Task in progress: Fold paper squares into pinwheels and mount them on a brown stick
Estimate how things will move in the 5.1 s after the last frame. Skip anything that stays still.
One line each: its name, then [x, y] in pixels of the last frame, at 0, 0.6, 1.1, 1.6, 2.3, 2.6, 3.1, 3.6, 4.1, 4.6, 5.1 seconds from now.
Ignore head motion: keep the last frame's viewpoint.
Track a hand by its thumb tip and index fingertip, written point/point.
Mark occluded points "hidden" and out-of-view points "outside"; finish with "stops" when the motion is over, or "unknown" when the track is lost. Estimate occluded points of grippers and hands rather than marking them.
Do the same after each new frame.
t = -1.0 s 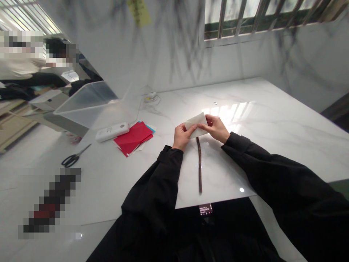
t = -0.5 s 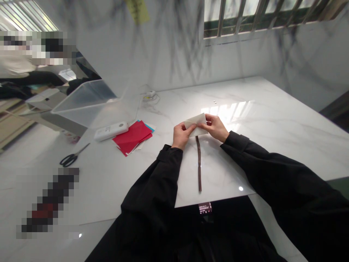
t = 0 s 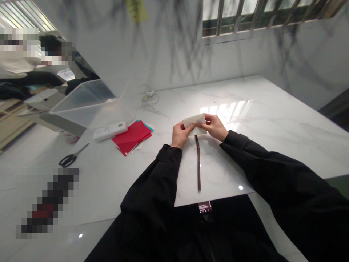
cream paper sheet: [195, 122] [195, 123] [198, 120] [209, 112] [210, 117] [209, 118] [210, 114] [207, 116] [207, 115] [207, 115] [209, 113]
brown stick: [198, 163] [198, 163] [198, 163] [190, 143] [186, 143] [186, 143] [186, 146] [185, 153] [187, 156] [187, 154] [191, 154]
small metal thumbtack: hidden hidden [198, 121] [210, 113] hidden hidden hidden [208, 116] [207, 115] [208, 114] [210, 112]
left hand: [197, 123]/[194, 122] [197, 123]/[194, 122] [195, 121]/[193, 120] [197, 133]/[195, 122] [199, 126]/[198, 124] [200, 126]/[199, 124] [201, 126]/[199, 124] [201, 127]/[200, 124] [202, 128]/[201, 125] stops
right hand: [195, 124]/[195, 121] [195, 125]/[195, 121] [198, 121]/[197, 118] [210, 113]/[209, 111] [207, 119]/[207, 116] [207, 118]/[207, 116] [208, 118]/[207, 116] [209, 117]/[206, 111] [208, 117]/[206, 112] [209, 115]/[207, 110] [210, 114]/[208, 108]

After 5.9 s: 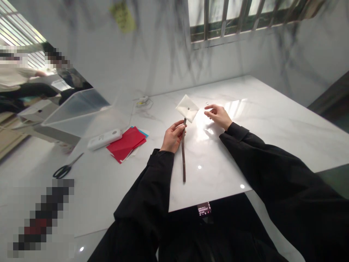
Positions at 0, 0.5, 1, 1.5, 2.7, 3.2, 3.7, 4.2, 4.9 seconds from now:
cream paper sheet: [188, 108] [189, 108] [189, 110] [188, 109] [189, 110] [190, 110] [194, 113] [196, 113] [193, 112]
small metal thumbtack: [188, 109] [190, 110] [189, 110] [189, 109] [189, 110] [190, 110] [195, 113] [196, 114] [193, 112]
right hand: [204, 112]/[205, 110] [205, 123]/[203, 126] [198, 130]/[194, 133] [200, 130]/[198, 133] [202, 125]/[197, 119] [205, 123]/[200, 116] [207, 122]/[204, 123] [209, 122]/[206, 119] [210, 122]/[208, 125]

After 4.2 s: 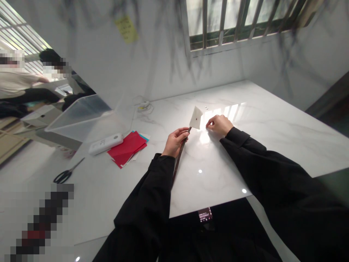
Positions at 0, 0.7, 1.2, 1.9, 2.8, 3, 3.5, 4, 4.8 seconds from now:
cream paper sheet: [196, 118] [193, 117] [195, 118] [193, 116] [180, 111] [181, 111] [175, 119] [174, 125] [182, 127]
brown stick: [178, 157] [178, 156] [178, 157] [178, 156] [186, 152] [186, 153] [192, 160] [195, 167] [198, 172]
small metal thumbtack: [196, 119] [193, 117] [196, 118] [194, 116] [181, 111] [182, 111] [176, 119] [175, 125] [183, 128]
left hand: [191, 133]/[189, 130] [188, 132]/[186, 128] [190, 133]/[188, 129] [187, 131]/[185, 128] [183, 129]/[181, 124] [183, 129]/[181, 122] [172, 123]/[174, 123] [174, 123]/[173, 122] [182, 124]/[183, 122]
right hand: [209, 126]/[206, 123] [210, 126]/[208, 129] [211, 125]/[208, 128] [208, 127]/[206, 130] [184, 137]/[185, 143] [183, 141]/[191, 147] [184, 151]/[190, 153] [183, 150]/[186, 152] [186, 131]/[187, 131]

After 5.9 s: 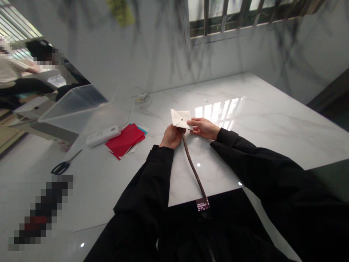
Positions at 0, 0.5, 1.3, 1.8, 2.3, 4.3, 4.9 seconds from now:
brown stick: [193, 167] [188, 161] [186, 162] stops
small metal thumbtack: [182, 120] [185, 116] [185, 119] [185, 120] [185, 120] [196, 117] [200, 124]
right hand: [186, 123]/[187, 122] [189, 120]/[191, 120] [189, 121]/[191, 121] [188, 122]/[190, 121] [187, 123]/[186, 121] [196, 118]/[197, 119] [201, 123]/[200, 125]

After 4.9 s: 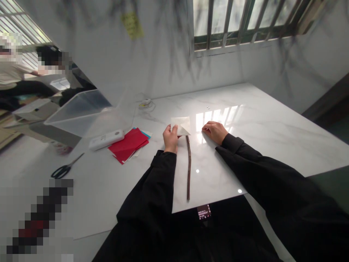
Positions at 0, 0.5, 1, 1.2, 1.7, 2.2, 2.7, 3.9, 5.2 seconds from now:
cream paper sheet: [181, 126] [180, 126] [187, 124] [189, 124] [193, 125] [193, 124] [190, 125] [191, 123] [193, 122]
small metal thumbtack: [203, 130] [206, 119] hidden hidden hidden hidden hidden hidden hidden
left hand: [178, 125]/[176, 125] [177, 127]/[175, 123] [188, 127]/[184, 122] [190, 130]/[185, 124] [189, 125]/[187, 126] [187, 131]/[180, 128] [185, 129]/[183, 122] [181, 126]/[178, 119] [182, 126]/[179, 118]
right hand: [204, 129]/[202, 131] [208, 119]/[205, 121] [193, 127]/[195, 121] [194, 125]/[196, 121] [197, 120]/[199, 122] [200, 124]/[201, 115] [204, 124]/[202, 119] [202, 117]/[201, 115] [204, 115]/[201, 113]

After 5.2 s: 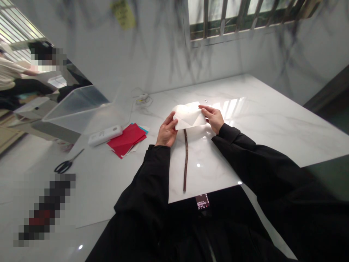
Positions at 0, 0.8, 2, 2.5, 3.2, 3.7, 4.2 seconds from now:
cream paper sheet: [189, 116] [185, 119] [137, 136] [137, 135] [131, 136] [132, 136] [127, 130]
stack of colored paper: [127, 140] [127, 140] [127, 140] [127, 140] [127, 140] [132, 137] [133, 132]
left hand: [178, 120]/[175, 112] [176, 118]/[178, 112] [149, 138]/[151, 130] [152, 136]/[143, 131] [141, 140]/[129, 129] [135, 145]/[132, 127] [130, 140]/[130, 128]
right hand: [200, 108]/[198, 107] [197, 112]/[195, 109] [195, 111]/[193, 114] [194, 113]/[192, 117] [194, 115]/[191, 119] stops

